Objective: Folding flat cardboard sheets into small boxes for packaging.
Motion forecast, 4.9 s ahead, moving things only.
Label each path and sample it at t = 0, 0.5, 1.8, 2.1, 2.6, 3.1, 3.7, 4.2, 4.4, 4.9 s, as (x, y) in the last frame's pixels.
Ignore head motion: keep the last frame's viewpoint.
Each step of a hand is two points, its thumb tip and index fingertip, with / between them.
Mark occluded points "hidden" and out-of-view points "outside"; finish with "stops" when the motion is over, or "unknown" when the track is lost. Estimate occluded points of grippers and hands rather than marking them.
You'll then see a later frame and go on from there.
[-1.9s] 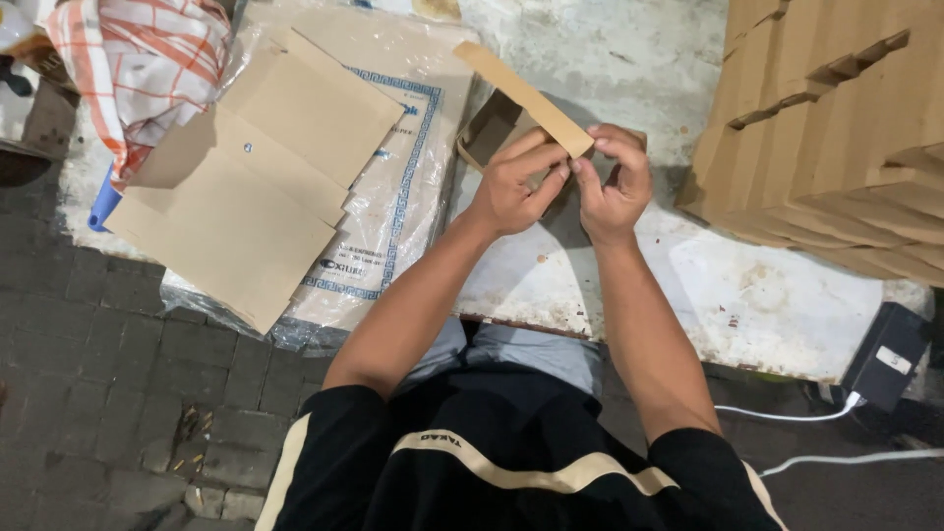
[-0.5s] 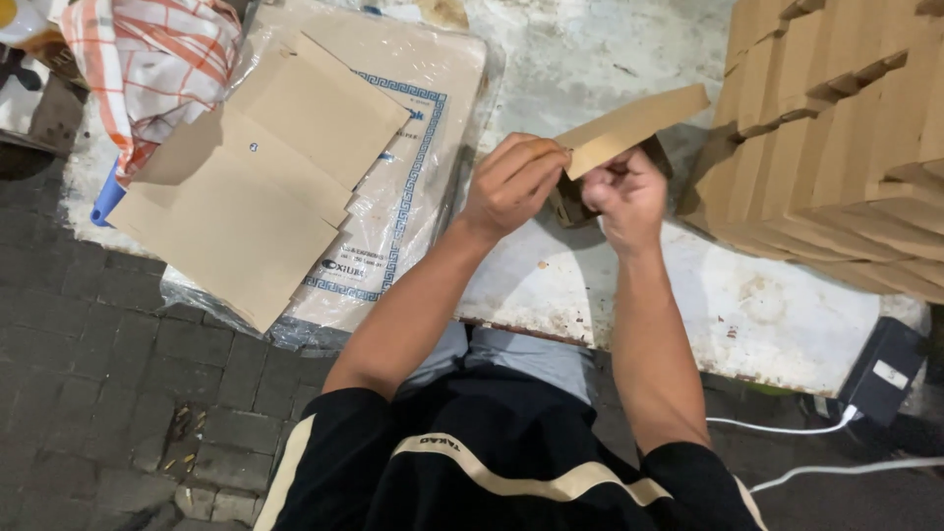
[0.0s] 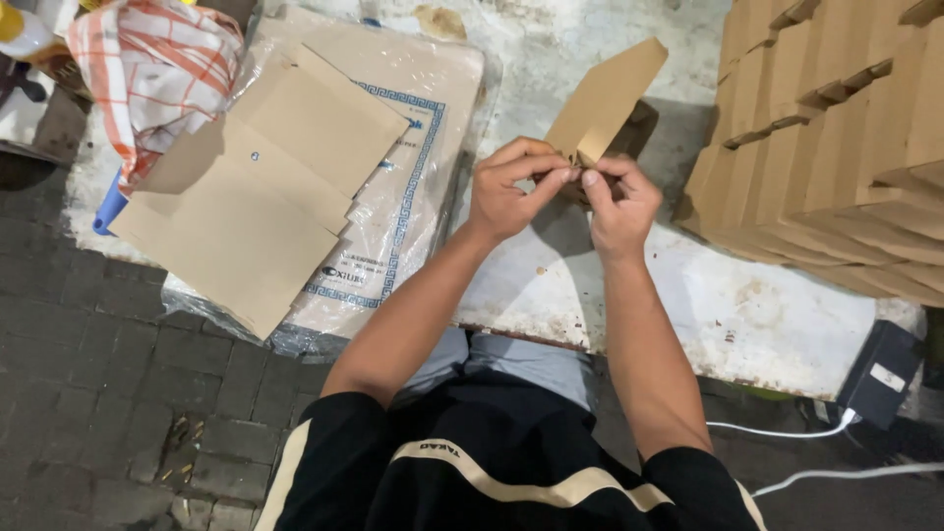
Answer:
small brown cardboard box: (608, 118) (603, 122) (573, 115) (576, 120) (561, 123) (580, 139) (579, 134) outside outside outside
left hand: (570, 166)/(568, 163) (565, 161)/(566, 163) (584, 190)/(594, 172) (590, 199)/(597, 178) (496, 112)/(488, 84) (540, 160)/(548, 134) (568, 177)/(555, 140) (578, 56)/outside outside (745, 38)/(743, 53)
right hand: (590, 168)/(593, 167) (577, 171)/(581, 169) (590, 170)/(583, 167) (581, 178)/(573, 169) (646, 143)/(667, 128) (617, 174)/(639, 131) (559, 188)/(598, 130) (581, 146)/(588, 137) (548, 161)/(549, 162) (555, 157)/(558, 158)

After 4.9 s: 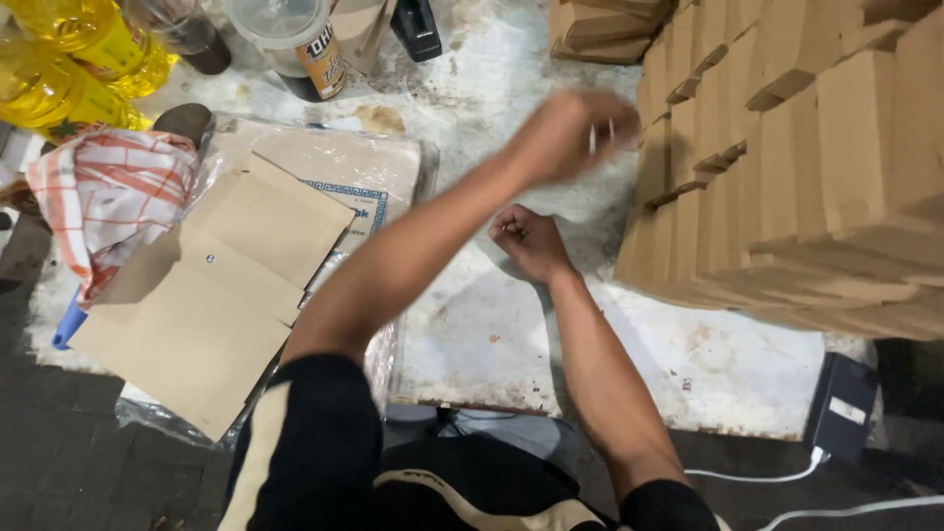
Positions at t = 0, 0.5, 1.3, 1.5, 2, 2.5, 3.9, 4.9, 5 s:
brown cardboard sheet / folding box: (214, 288) (214, 288) (214, 288) (214, 288) (207, 290) (350, 223) (417, 172) (425, 173) (427, 174)
left hand: (624, 131)/(626, 143) outside outside (269, 358)/(215, 314) (225, 377)/(217, 400) (380, 338)/(381, 318) (455, 244)/(456, 248) (465, 244)/(467, 235) (467, 244)/(468, 234)
right hand: (496, 231)/(498, 232) (501, 233)/(502, 230) (520, 227)/(520, 233) (511, 231)/(511, 236) (503, 238)/(504, 242) (474, 287)/(447, 266) (476, 235)/(489, 204) (484, 236)/(496, 224) (486, 238)/(497, 226)

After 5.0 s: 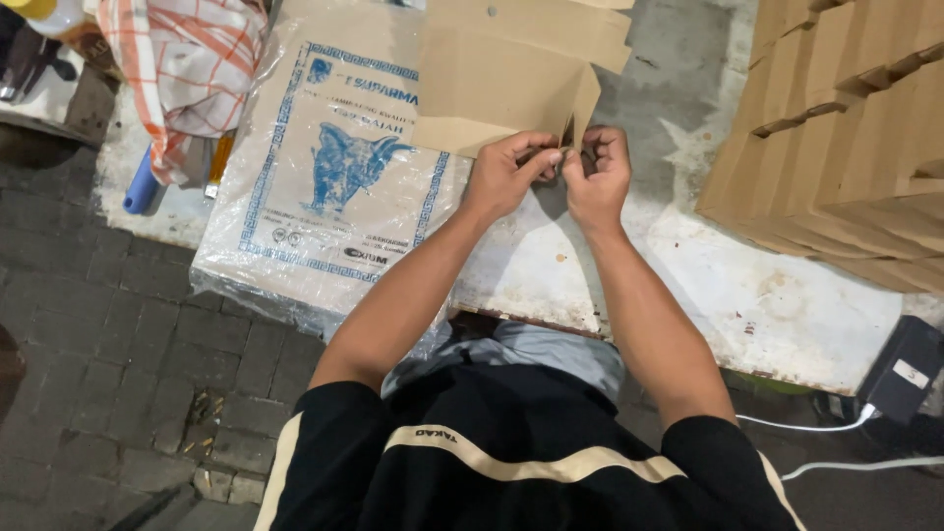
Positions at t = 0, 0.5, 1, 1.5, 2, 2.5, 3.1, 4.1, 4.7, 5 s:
brown cardboard sheet / folding box: (519, 66) (504, 64) (573, 73) (579, 73) (587, 60) (571, 66) (576, 63) (551, 96) (554, 91) (531, 140)
left hand: (554, 152)/(555, 141) (539, 143)/(546, 130) (517, 128)/(496, 101) (505, 125)/(514, 124) (529, 146)/(521, 122) (530, 145)/(520, 122) (537, 151)/(532, 143) (587, 121)/(576, 104) (583, 116)/(587, 109) (568, 147)/(563, 139)
right hand: (572, 149)/(587, 136) (550, 148)/(551, 141) (627, 136)/(641, 113) (538, 174)/(547, 151) (557, 150)/(559, 145) (542, 156)/(544, 139) (532, 165)/(538, 134) (582, 131)/(620, 87) (614, 124)/(606, 117) (606, 134)/(604, 120)

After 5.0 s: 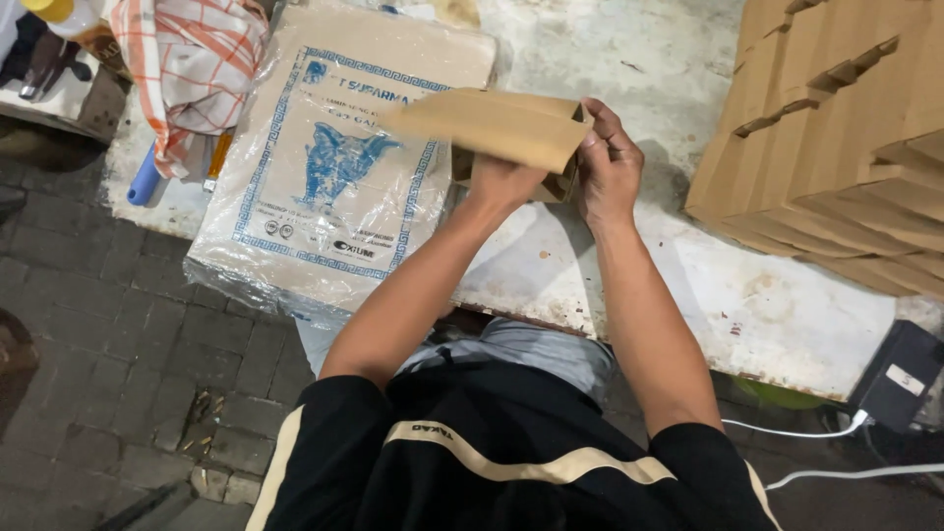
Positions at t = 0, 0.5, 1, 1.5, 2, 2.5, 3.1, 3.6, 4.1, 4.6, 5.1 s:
brown cardboard sheet / folding box: (504, 136) (501, 140) (499, 146) (498, 164) (500, 139) (567, 119) (570, 106) (620, 107) (608, 125) (615, 156) (621, 154)
left hand: (550, 148)/(546, 140) (546, 148)/(542, 143) (548, 145)/(545, 140) (531, 144)/(528, 142) (542, 127)/(538, 126) (530, 104)/(525, 78) (520, 140)/(468, 63) (570, 147)/(561, 128) (570, 145)/(566, 134) (585, 150)/(583, 149) (567, 152)/(576, 148)
right hand: (584, 134)/(584, 121) (581, 135)/(580, 142) (575, 136)/(579, 148) (574, 139)/(577, 139) (562, 146)/(579, 116) (621, 137)/(617, 125) (636, 125)/(631, 125) (599, 171)/(595, 136) (602, 144)/(593, 123) (611, 160)/(587, 130) (618, 145)/(620, 121)

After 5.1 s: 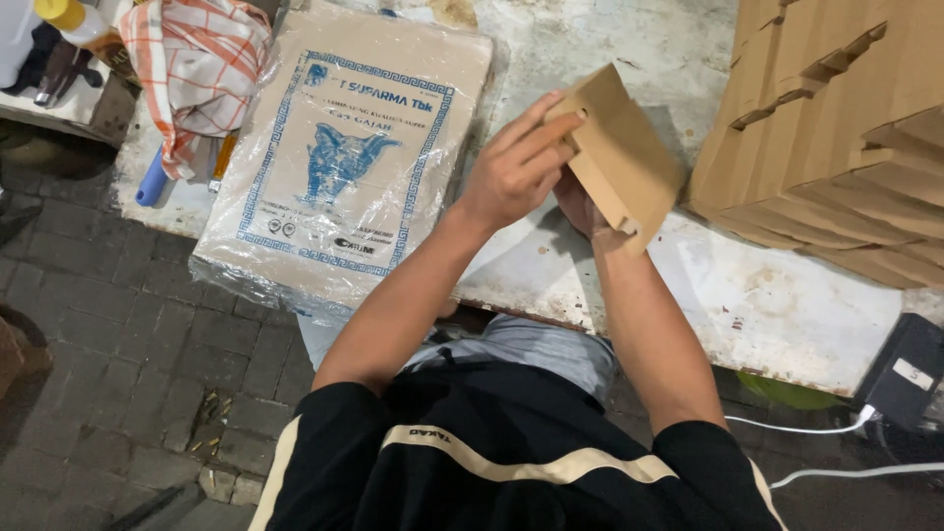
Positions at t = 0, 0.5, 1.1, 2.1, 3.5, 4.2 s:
brown cardboard sheet / folding box: (617, 150) (562, 132) (562, 131) (559, 131) (522, 146) (520, 148)
left hand: (561, 148)/(570, 144) (488, 127)/(497, 119) (509, 95)/(496, 53) (546, 95)/(537, 73) (585, 137)/(585, 137) (580, 145)/(587, 141)
right hand: (614, 142)/(616, 119) (650, 113)/(643, 97) (613, 121)/(623, 151) (590, 134)/(621, 113) (605, 141)/(606, 144) (595, 144)/(589, 146)

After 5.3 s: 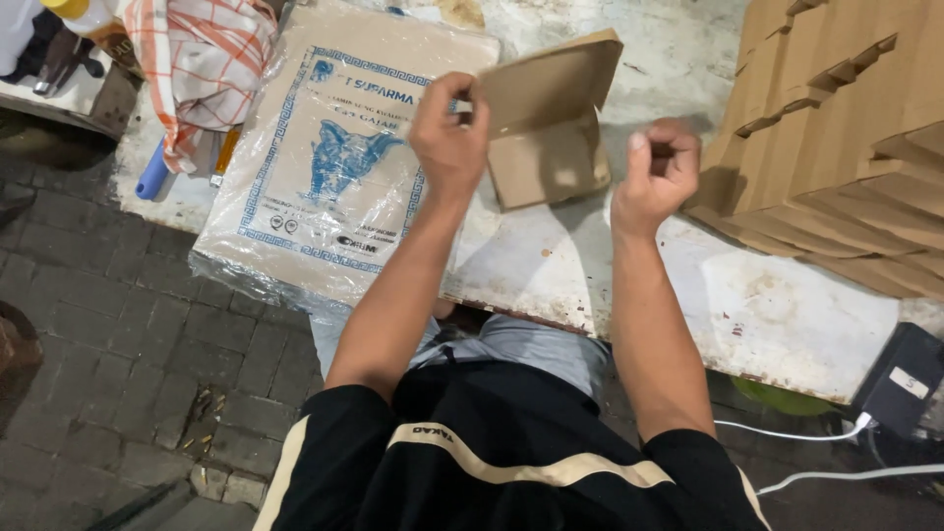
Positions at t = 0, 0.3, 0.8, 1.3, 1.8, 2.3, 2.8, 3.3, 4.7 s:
brown cardboard sheet / folding box: (546, 124) (619, 128) (622, 125) (622, 127) (626, 129) (561, 129) (554, 131) (556, 135) hidden
left hand: (481, 94)/(480, 86) (567, 149)/(578, 147) (564, 141)/(567, 139) (567, 141)/(570, 142) (573, 150)/(585, 139) (532, 122)/(524, 97) (502, 144)/(506, 116) (525, 166)/(526, 137) outside
right hand: (637, 135)/(645, 138) (585, 151)/(605, 138) (586, 141)/(598, 138) (586, 144)/(585, 142) (589, 143)/(594, 136) (642, 133)/(654, 121) (630, 125)/(628, 115) (542, 180)/(572, 112) (556, 147)/(554, 150)

